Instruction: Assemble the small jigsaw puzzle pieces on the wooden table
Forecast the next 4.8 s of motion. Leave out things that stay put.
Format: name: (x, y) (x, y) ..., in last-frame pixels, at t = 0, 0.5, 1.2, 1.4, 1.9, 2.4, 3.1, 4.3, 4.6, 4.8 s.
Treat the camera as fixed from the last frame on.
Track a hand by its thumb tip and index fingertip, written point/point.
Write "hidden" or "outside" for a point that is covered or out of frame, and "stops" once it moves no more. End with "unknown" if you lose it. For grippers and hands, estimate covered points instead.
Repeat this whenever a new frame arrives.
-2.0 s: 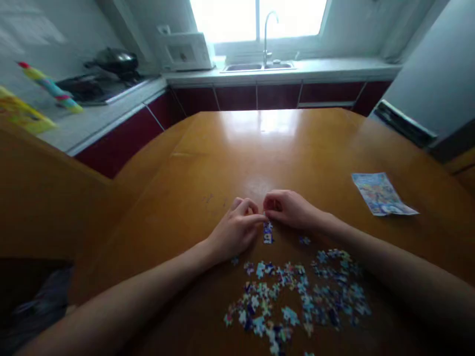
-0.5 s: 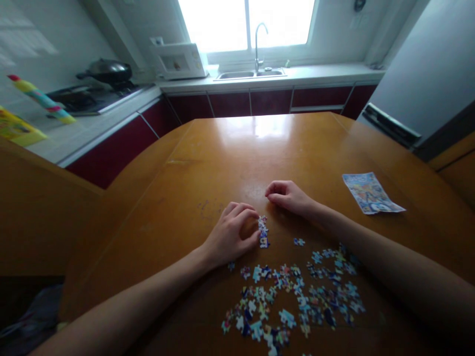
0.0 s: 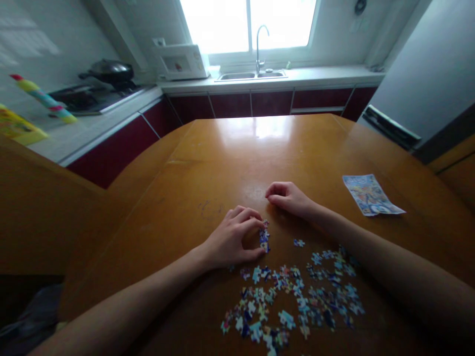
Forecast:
left hand: (263, 250)/(268, 230) (260, 238)/(268, 226) (255, 228)/(262, 224) (255, 227)/(262, 224) (255, 226)/(262, 224) (255, 226)/(262, 224) (256, 225)/(261, 224) (246, 218)/(256, 222) stops
right hand: (270, 200)/(268, 200) (270, 200)/(267, 199) (270, 199)/(268, 197) (270, 196)/(269, 194) (272, 192)/(273, 189) (277, 186)/(276, 182) (286, 178)/(280, 177) (287, 181)/(282, 180) stops

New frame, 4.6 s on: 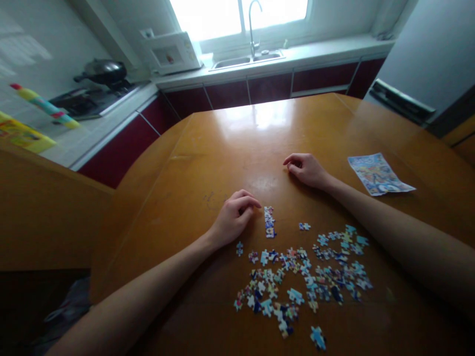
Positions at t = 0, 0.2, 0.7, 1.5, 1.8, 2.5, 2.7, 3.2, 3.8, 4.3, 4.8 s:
right hand: (289, 167)/(283, 166) (289, 167)/(284, 167) (289, 167)/(284, 167) (289, 167)/(284, 168) (289, 167)/(284, 168) (289, 167)/(283, 168) (288, 167)/(284, 168) (288, 167)/(284, 168) (288, 168)/(284, 169) (286, 166)/(282, 166) (328, 210)/(321, 209)

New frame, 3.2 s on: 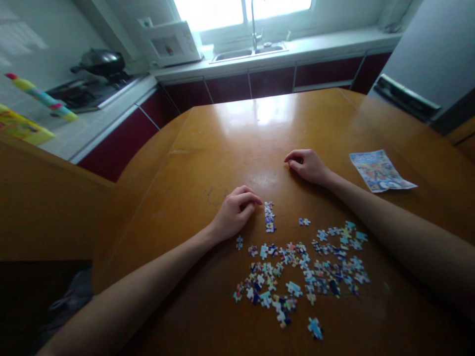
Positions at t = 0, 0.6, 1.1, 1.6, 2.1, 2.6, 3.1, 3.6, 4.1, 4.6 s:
right hand: (289, 163)/(285, 164) (289, 163)/(285, 164) (287, 161)/(284, 162) (329, 206)/(322, 205) (340, 194)/(331, 191) (347, 189)/(340, 187) (344, 191)/(340, 193) (346, 196)/(346, 196) (345, 200)/(347, 200) (347, 201)/(348, 200)

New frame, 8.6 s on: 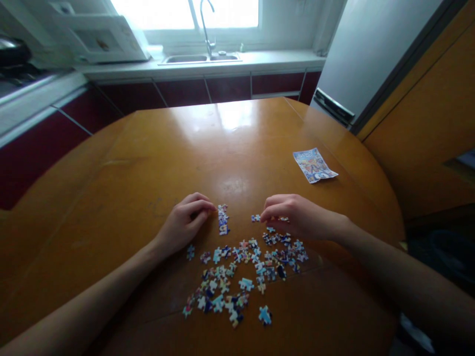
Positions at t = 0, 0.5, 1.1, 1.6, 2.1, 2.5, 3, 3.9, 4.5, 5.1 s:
multicolored puzzle piece: (253, 243) (253, 243) (256, 233) (257, 232) (257, 232) (257, 232) (257, 218) (258, 210) (225, 199) (220, 205)
right hand: (267, 226)/(263, 228) (262, 246)/(254, 251) (255, 237)/(265, 236) (257, 226)/(260, 233) (258, 228)/(260, 232) (260, 226)/(261, 231) (259, 223)/(262, 225) (260, 211)/(256, 210) (229, 197)/(224, 199) (225, 201)/(219, 205)

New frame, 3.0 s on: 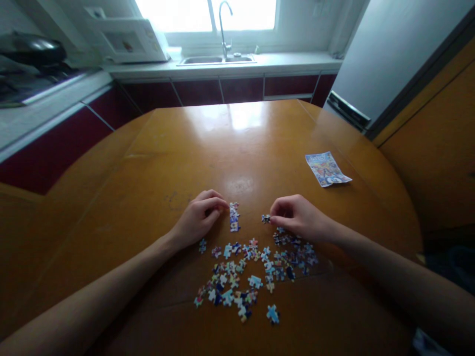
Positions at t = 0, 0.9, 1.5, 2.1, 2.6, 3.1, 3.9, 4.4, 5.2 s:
multicolored puzzle piece: (268, 218) (269, 209) (237, 196) (231, 202) stops
left hand: (219, 208)/(228, 211) (220, 207)/(229, 211) (222, 212)/(233, 212) (222, 213)/(234, 211) (220, 214)/(234, 209) (216, 210)/(226, 206) (218, 214)/(236, 204) (217, 210)/(231, 203) (215, 212)/(231, 203)
right hand: (270, 222)/(273, 224) (272, 210)/(268, 209) (241, 195)/(236, 196) (237, 198)/(231, 202) (234, 200)/(231, 203) (241, 183)/(235, 183) stops

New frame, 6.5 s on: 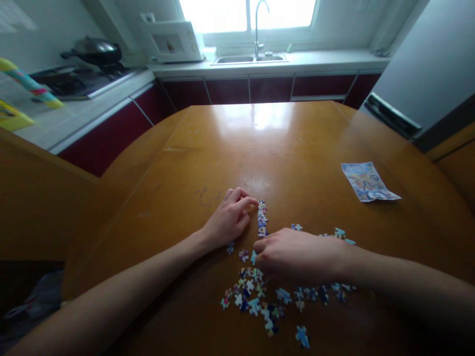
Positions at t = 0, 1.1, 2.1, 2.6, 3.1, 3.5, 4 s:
left hand: (243, 212)/(258, 207) (250, 211)/(263, 206) (254, 205)/(259, 200) (255, 208)/(262, 199) (250, 209)/(260, 201) stops
right hand: (275, 272)/(277, 276) (264, 196)/(262, 199) (264, 196)/(261, 192) (274, 182)/(269, 182) (274, 193)/(265, 201) (276, 187)/(268, 194) (286, 178)/(278, 182)

